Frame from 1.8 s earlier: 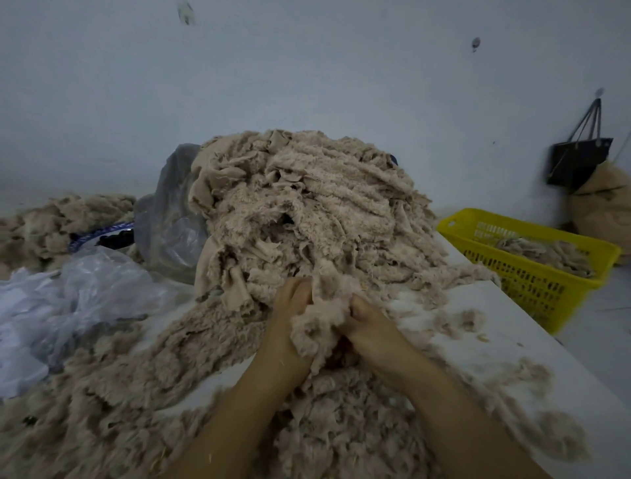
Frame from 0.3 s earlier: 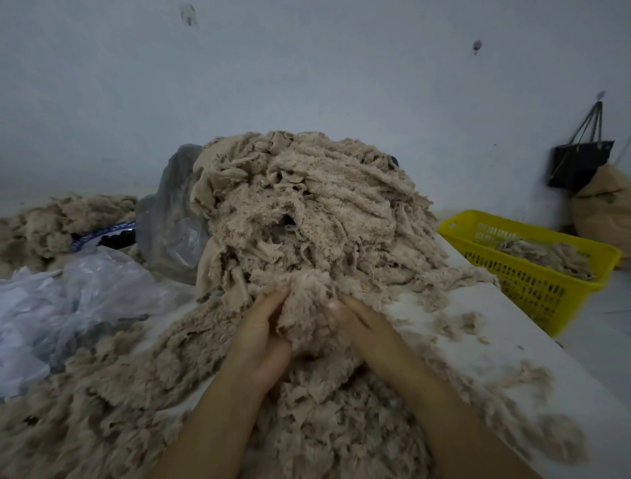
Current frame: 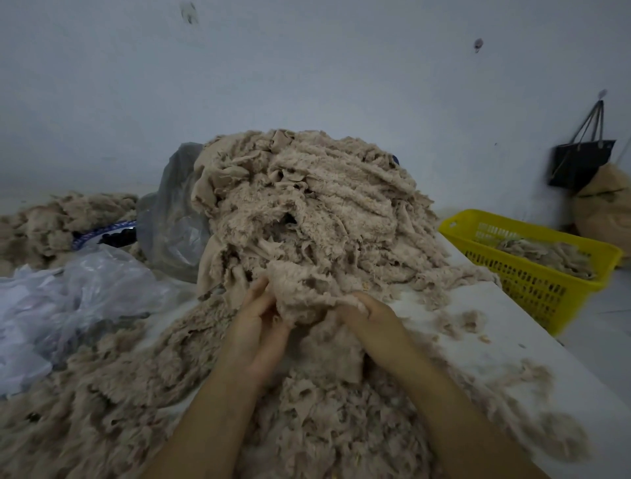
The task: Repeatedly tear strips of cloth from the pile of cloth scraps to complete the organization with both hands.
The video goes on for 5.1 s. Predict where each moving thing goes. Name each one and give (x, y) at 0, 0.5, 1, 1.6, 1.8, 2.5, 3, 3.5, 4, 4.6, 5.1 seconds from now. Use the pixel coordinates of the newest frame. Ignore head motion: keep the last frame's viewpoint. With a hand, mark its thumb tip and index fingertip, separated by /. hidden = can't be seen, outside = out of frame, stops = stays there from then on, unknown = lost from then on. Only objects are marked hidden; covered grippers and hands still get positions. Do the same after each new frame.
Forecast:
fluffy beige cloth scrap: (308, 301) (338, 323) (310, 300) (330, 317) (332, 318) (309, 306) (297, 306) (310, 310) (310, 302) (358, 274) (419, 260)
left hand: (283, 287)/(282, 267) (314, 295)/(323, 315) (277, 289)/(292, 281) (312, 309)/(331, 292) (304, 304)/(328, 301) (290, 296)/(301, 277) (287, 278)/(303, 283) (299, 282)/(313, 288) (301, 283)/(325, 288) (323, 295)/(335, 315) (296, 284)/(307, 297)
right hand: (336, 300)/(332, 290) (345, 280)/(351, 310) (349, 283)/(353, 327) (333, 295)/(324, 288) (355, 290)/(346, 296) (328, 289)/(327, 309) (329, 292)/(341, 324) (321, 299)/(334, 330) (339, 284)/(333, 306) (368, 271)/(360, 282) (411, 271)/(419, 263)

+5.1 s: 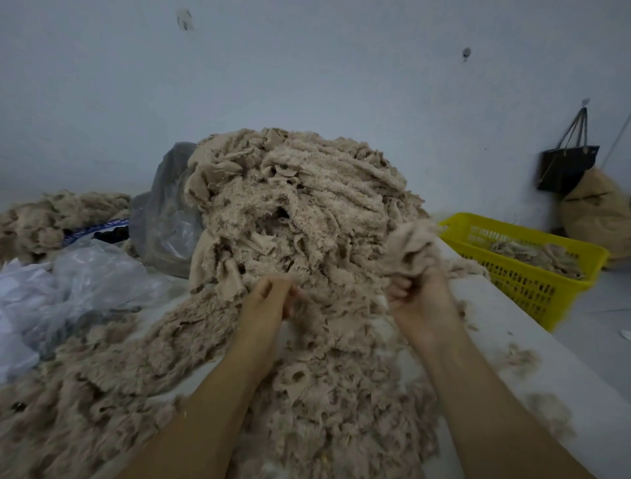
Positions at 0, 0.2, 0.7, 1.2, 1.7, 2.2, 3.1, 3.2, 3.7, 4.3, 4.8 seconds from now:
fluffy beige cloth scrap: (409, 249) (341, 273) (370, 271) (346, 274) (367, 262) (339, 274) (293, 293) (295, 295) (325, 297) (267, 294) (294, 298)
left hand: (289, 274)/(300, 287) (332, 281)/(332, 267) (274, 267)/(284, 289) (311, 280)/(322, 299) (346, 303)/(338, 353) (304, 294)/(308, 304) (253, 259)/(265, 252) (262, 258)/(273, 253) (339, 299)/(333, 313) (239, 251)/(248, 270) (281, 270)/(286, 274)
right hand: (401, 260)/(409, 252) (345, 268)/(335, 280) (371, 267)/(372, 272) (352, 271)/(344, 273) (372, 267)/(379, 271) (309, 306)/(304, 304) (350, 283)/(350, 299) (345, 279)/(337, 288) (334, 281)/(327, 280) (389, 280)/(378, 298) (339, 277)/(351, 299)

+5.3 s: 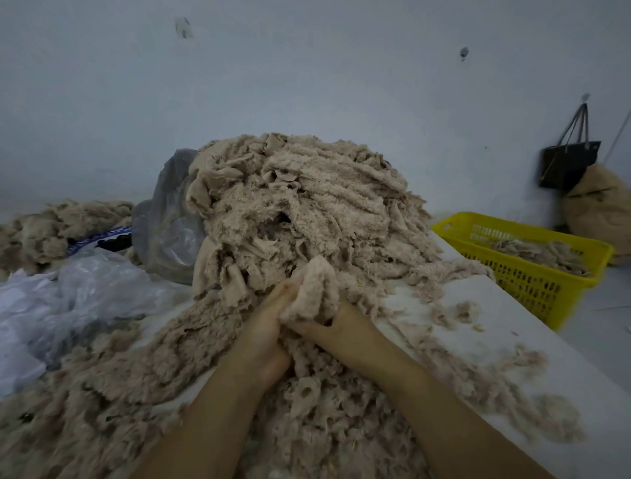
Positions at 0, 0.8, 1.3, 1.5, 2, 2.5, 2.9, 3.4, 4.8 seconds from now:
beige cloth strip: hidden hidden (338, 310) (333, 313) (325, 287) (341, 295) (514, 287) hidden hidden
ragged beige cloth piece: hidden hidden hidden hidden hidden hidden hidden (308, 307) (335, 291)
left hand: (302, 284)/(320, 279) (246, 282)/(235, 284) (361, 319)/(369, 334) (323, 278)/(348, 297) (274, 269)/(296, 268) (332, 283)/(347, 285) (279, 317)/(269, 301) (297, 286)/(312, 285) (330, 293)/(333, 308)
right hand: (285, 314)/(284, 294) (378, 266)/(358, 279) (336, 286)/(330, 305) (331, 281)/(322, 293) (363, 264)/(348, 265) (324, 294)/(316, 295) (433, 266)/(395, 268) (297, 307)/(293, 308) (354, 260)/(333, 287)

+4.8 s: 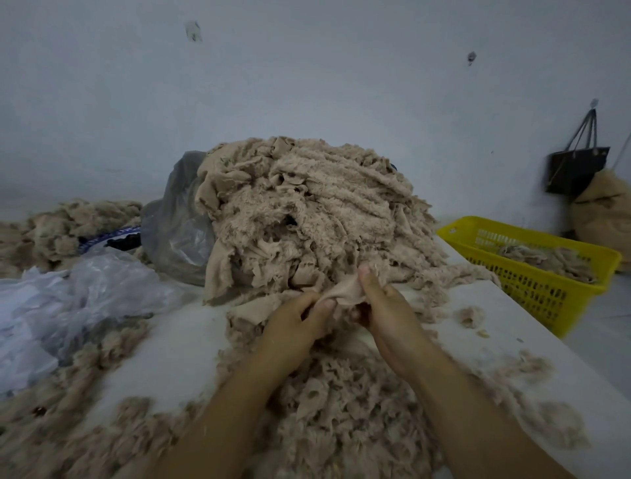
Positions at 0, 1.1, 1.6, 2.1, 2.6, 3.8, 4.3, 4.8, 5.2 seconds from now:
ragged beige cloth piece: (340, 294) (295, 313) (276, 313) (314, 287) (345, 304) (332, 326) (339, 327) (333, 334) (334, 324)
left hand: (335, 296)/(338, 310) (280, 269)/(288, 250) (248, 271)/(266, 258) (277, 268)/(280, 243) (300, 262)/(333, 253) (309, 267)/(342, 281) (235, 272)/(253, 259) (296, 282)/(315, 284) (307, 286)/(318, 284)
right hand: (360, 263)/(338, 290) (340, 263)/(322, 272) (360, 276)/(358, 285) (346, 274)/(334, 285) (335, 284)/(323, 281) (335, 277)/(328, 301) (358, 270)/(382, 311) (343, 272)/(364, 332) (335, 282)/(331, 302)

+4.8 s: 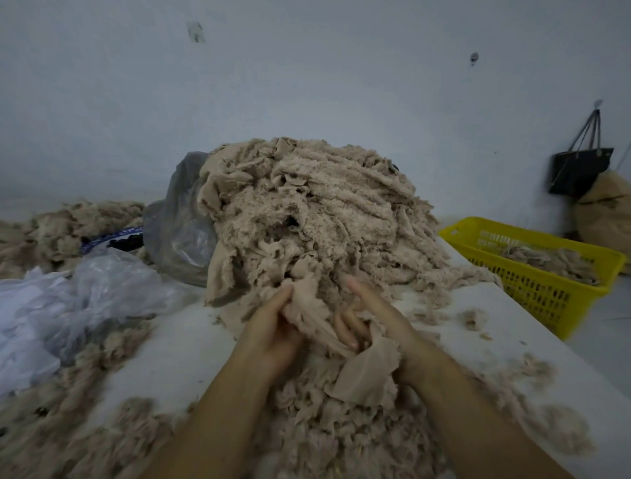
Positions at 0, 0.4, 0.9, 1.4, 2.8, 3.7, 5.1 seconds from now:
ragged beige cloth piece: (335, 336) (336, 325) (326, 337) (335, 308) (468, 243) hidden hidden
small beige cloth piece: hidden hidden hidden hidden hidden (337, 306) (353, 296)
left hand: (298, 283)/(317, 285) (309, 287)/(320, 285) (318, 281)/(339, 295) (260, 268)/(300, 285) (260, 274)/(273, 286) (337, 292)/(331, 307) (321, 277)/(351, 303)
right hand: (345, 274)/(367, 334) (338, 283)/(333, 304) (310, 306)/(319, 330) (352, 274)/(332, 290) (477, 253)/(437, 248) (346, 278)/(327, 301) (367, 265)/(350, 271)

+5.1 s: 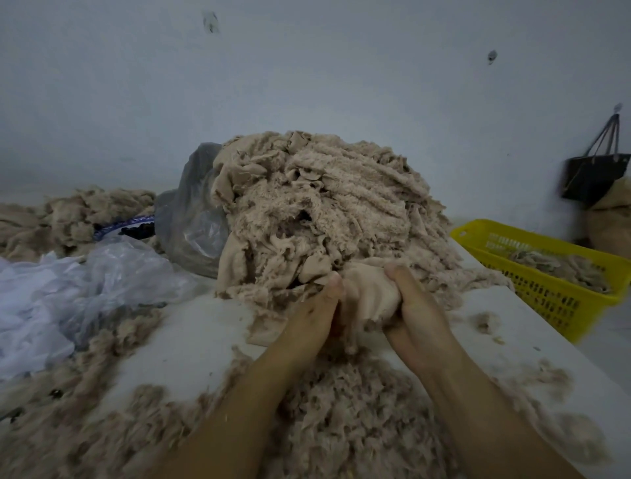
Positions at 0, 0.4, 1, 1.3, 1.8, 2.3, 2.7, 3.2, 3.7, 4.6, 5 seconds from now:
small beige cloth piece: (368, 294) (393, 291) hidden hidden hidden hidden hidden hidden hidden hidden hidden
long frayed beige cloth strip: hidden hidden (320, 299) (271, 295) (377, 335) (331, 362) (326, 352) (367, 340) (333, 365) (350, 355) (346, 350)
left hand: (339, 273)/(367, 301) (266, 247)/(291, 297) (297, 271)/(320, 273) (272, 273)/(280, 267) (399, 334)/(369, 354) (323, 281)/(341, 293) (281, 272)/(307, 268) (243, 271)/(280, 280) (309, 276)/(320, 269) (345, 286)/(360, 291) (311, 278)/(325, 274)
right hand: (382, 264)/(364, 269) (413, 258)/(399, 268) (358, 258)/(364, 306) (431, 245)/(418, 281) (354, 291)/(351, 308) (315, 316)/(322, 339) (313, 326)/(317, 345) (378, 288)/(363, 297) (316, 329)/(306, 353) (364, 269)/(349, 275) (363, 260)/(349, 274)

